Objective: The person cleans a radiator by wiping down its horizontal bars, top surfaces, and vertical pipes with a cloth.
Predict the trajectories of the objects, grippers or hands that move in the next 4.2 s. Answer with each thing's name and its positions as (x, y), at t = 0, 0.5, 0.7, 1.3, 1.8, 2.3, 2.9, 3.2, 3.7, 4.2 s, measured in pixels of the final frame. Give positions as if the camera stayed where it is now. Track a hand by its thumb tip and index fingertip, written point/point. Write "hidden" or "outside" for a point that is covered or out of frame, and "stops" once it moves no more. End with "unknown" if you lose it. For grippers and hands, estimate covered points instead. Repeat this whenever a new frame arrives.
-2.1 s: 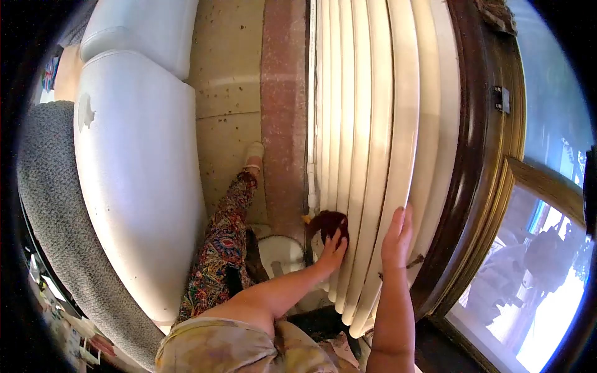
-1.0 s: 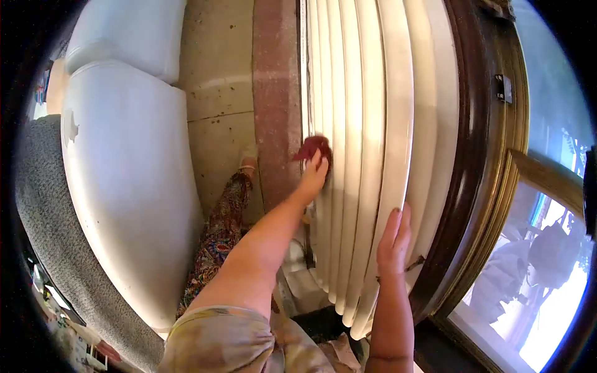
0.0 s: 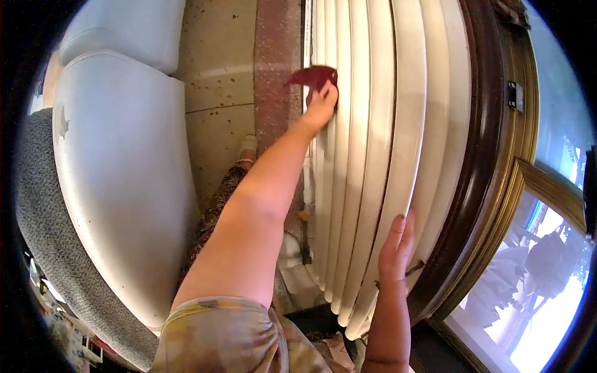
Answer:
dark red cloth: (318, 80) (319, 169) (317, 211) (317, 132) (315, 71) (311, 154) (310, 137) (311, 61) (316, 179) (368, 215)
left hand: (335, 86)/(325, 84) (332, 182)/(324, 172) (332, 220)/(323, 213) (331, 145)/(327, 140) (325, 73)/(316, 73) (320, 161)/(311, 157) (320, 141)/(312, 143) (319, 64)/(310, 69) (318, 147)/(309, 151) (381, 201)/(375, 191)
right hand: (400, 215)/(395, 207) (402, 216)/(395, 207) (400, 216)/(394, 209) (401, 217)/(397, 206) (401, 216)/(396, 208) (403, 215)/(397, 206) (400, 221)/(401, 210) (398, 222)/(395, 211) (397, 223)/(401, 206) (417, 279)/(448, 262)

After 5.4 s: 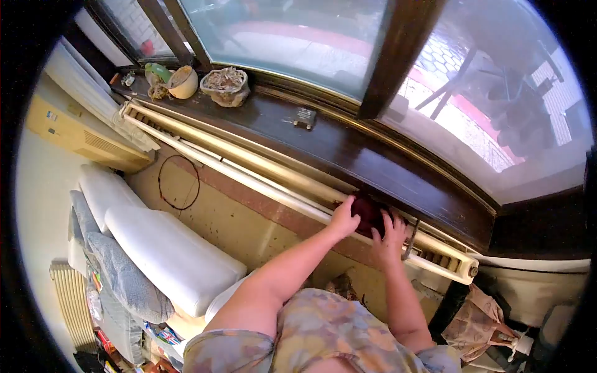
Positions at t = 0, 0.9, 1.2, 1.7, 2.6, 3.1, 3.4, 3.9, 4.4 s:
dark red cloth: (368, 214) (241, 154) (247, 158) (351, 204) (279, 170) (232, 151) (266, 167) (355, 205) (329, 226)
left hand: (358, 215)/(353, 197) (204, 260)/(203, 255) (208, 259)/(210, 255) (224, 260)/(227, 256) (199, 291)/(183, 280) (200, 293)/(189, 284) (201, 296)/(192, 287) (228, 301)/(219, 294) (242, 299)/(233, 293)
right hand: (375, 230)/(384, 212) (252, 162)/(251, 146) (270, 172)/(264, 154) (376, 229)/(373, 202) (294, 189)/(296, 164) (249, 165)/(247, 146) (287, 184)/(281, 161) (377, 225)/(373, 200) (354, 241)/(347, 218)

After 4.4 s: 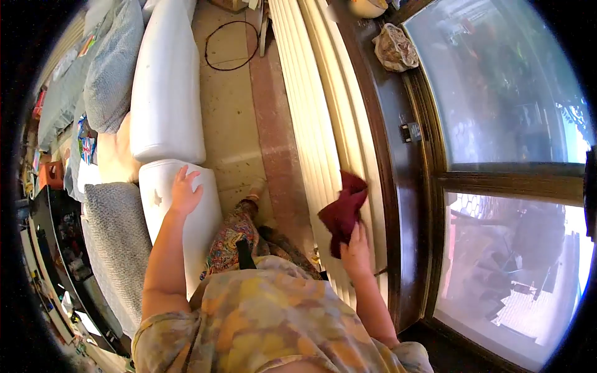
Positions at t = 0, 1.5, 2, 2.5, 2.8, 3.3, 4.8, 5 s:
dark red cloth: (342, 212) (307, 72) (329, 167) (328, 168) (306, 78) (297, 114) (313, 144) (317, 160)
left hand: (198, 187)/(197, 174) (170, 176)/(165, 157) (171, 177)/(166, 157) (170, 176)/(164, 157) (169, 175)/(164, 154) (168, 172)/(162, 151) (303, 146)/(313, 149) (314, 157)/(318, 160)
right hand: (346, 240)/(361, 221) (307, 82)/(323, 66) (327, 182)/(345, 160) (325, 177)/(344, 157) (304, 83)/(321, 63) (303, 123)/(303, 120) (310, 162)/(305, 153) (323, 151)/(325, 134)

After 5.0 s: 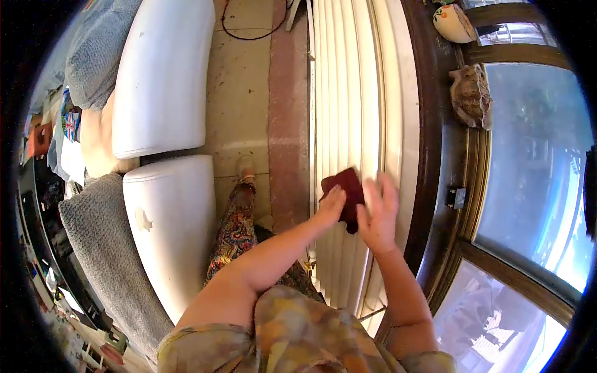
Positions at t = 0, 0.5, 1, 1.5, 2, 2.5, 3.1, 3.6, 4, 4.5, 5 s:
dark red cloth: (344, 194) (337, 203) (340, 108) (341, 173) (337, 194) (335, 115) (332, 208) (329, 165) (327, 109) (325, 169) (324, 183)
left hand: (344, 193)/(345, 191) (353, 208)/(339, 188) (354, 96)/(340, 85) (354, 171)/(340, 156) (347, 195)/(338, 175) (336, 106)/(335, 97) (335, 203)/(332, 190) (329, 145)/(335, 146) (328, 92)/(328, 91) (328, 166)/(324, 151) (326, 177)/(326, 163)
right hand: (364, 205)/(372, 185) (365, 189)/(381, 165) stops

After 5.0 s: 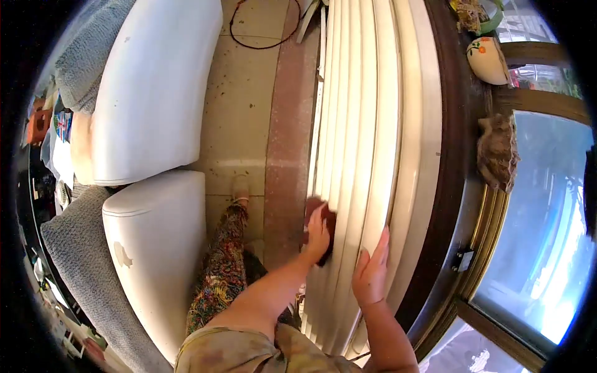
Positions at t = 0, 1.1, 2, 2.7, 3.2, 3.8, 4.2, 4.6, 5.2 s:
dark red cloth: (320, 227) (314, 245) (319, 186) (340, 241) (304, 232) (361, 298) (385, 308) (387, 268) (422, 165)
left hand: (323, 220)/(324, 204) (313, 239)/(316, 225) (314, 165)/(321, 171) (346, 218)/(354, 224) (301, 235)/(314, 213) (380, 280)/(375, 269) (386, 295)/(402, 275) (406, 250)/(411, 244) (424, 139)/(443, 148)
right hand: (365, 252)/(386, 230) (368, 254)/(386, 230) (364, 260)/(384, 235) (372, 255)/(393, 234) (372, 259)/(391, 236) (375, 314)/(374, 293) (383, 324)/(394, 319) (380, 290)/(400, 276) (410, 190)/(426, 180)

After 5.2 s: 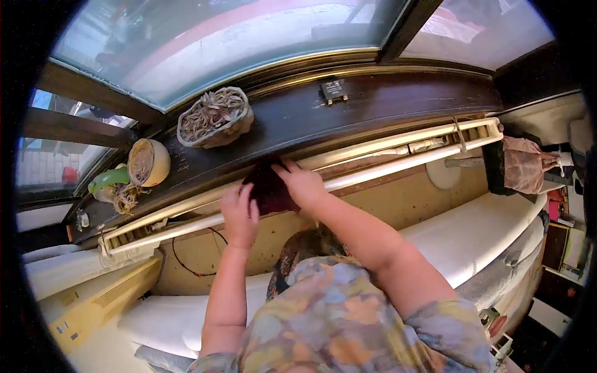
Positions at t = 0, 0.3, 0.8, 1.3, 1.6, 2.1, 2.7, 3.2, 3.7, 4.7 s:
dark red cloth: (271, 188) (316, 179) (373, 160) (313, 176) (244, 194) (272, 187) (335, 168) (248, 190) (298, 203) (219, 221)
left hand: (255, 202)/(251, 185) (305, 186)/(303, 163) (357, 164)/(360, 140) (291, 176)/(296, 155) (223, 200)/(224, 179) (248, 195)/(251, 172) (308, 168)/(317, 150) (226, 203)/(233, 183) (273, 227)/(277, 206) (216, 245)/(204, 222)
right hand: (291, 181)/(277, 165) (334, 167)/(321, 154) (393, 154)/(385, 135) (319, 166)/(312, 155) (245, 189)/(237, 176) (283, 180)/(267, 168) (348, 156)/(340, 143) (265, 185)/(254, 175) (314, 204)/(299, 193) (233, 232)/(216, 211)

